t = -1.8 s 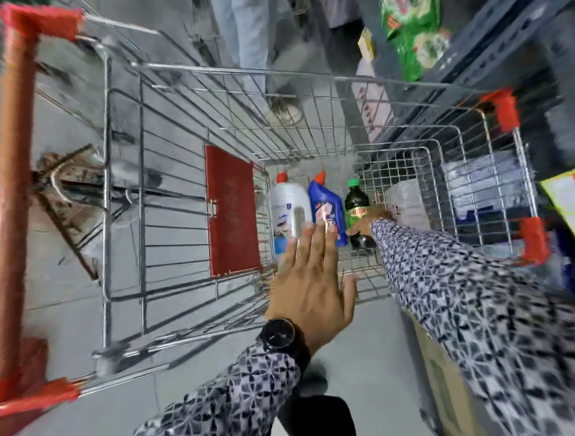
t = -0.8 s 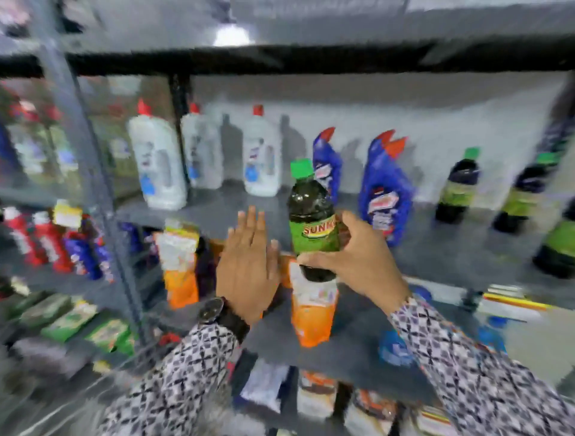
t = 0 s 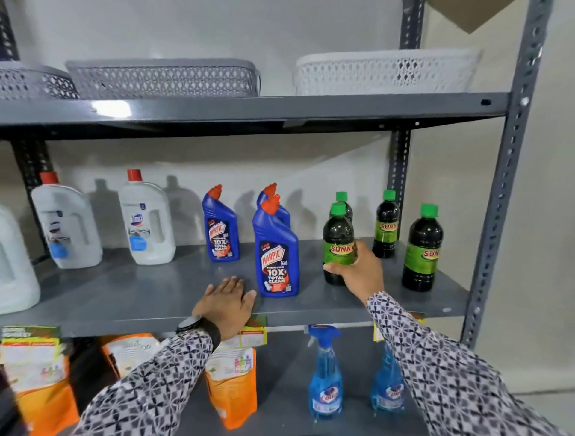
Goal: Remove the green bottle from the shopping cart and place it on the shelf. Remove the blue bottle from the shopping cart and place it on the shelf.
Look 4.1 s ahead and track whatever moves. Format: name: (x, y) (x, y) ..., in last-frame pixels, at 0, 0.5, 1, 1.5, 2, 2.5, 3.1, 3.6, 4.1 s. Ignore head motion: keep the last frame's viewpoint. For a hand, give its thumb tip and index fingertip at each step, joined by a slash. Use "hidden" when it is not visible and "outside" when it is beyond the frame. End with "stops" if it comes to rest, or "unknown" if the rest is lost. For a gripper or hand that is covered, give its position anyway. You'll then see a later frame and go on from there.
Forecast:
blue Harpic bottle with red cap: outside outside outside outside outside outside (219, 298) (203, 251) (204, 247)
left hand: (251, 292)/(242, 279) (241, 291)/(229, 263) outside outside outside outside (201, 330)/(194, 293) (190, 270)/(187, 250) (170, 270)/(162, 248)
right hand: (324, 269)/(344, 250) (325, 277)/(345, 245) outside outside outside outside (246, 322)/(238, 299) (209, 268)/(217, 249) (208, 264)/(221, 241)

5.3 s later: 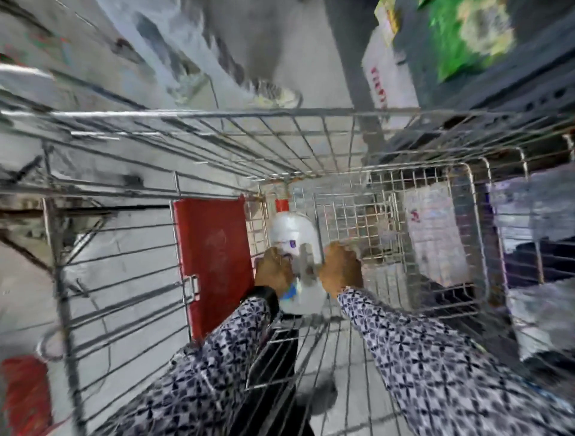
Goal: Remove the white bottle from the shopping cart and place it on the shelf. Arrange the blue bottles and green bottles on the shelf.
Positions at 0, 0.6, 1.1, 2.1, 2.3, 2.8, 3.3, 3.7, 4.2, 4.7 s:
white Domex bottle with red cap: (296, 261) (342, 272) hidden hidden hidden hidden hidden hidden hidden hidden
left hand: (284, 265)/(280, 259) (328, 282)/(338, 292) unknown
right hand: (328, 270)/(327, 265) (368, 297)/(382, 302) unknown

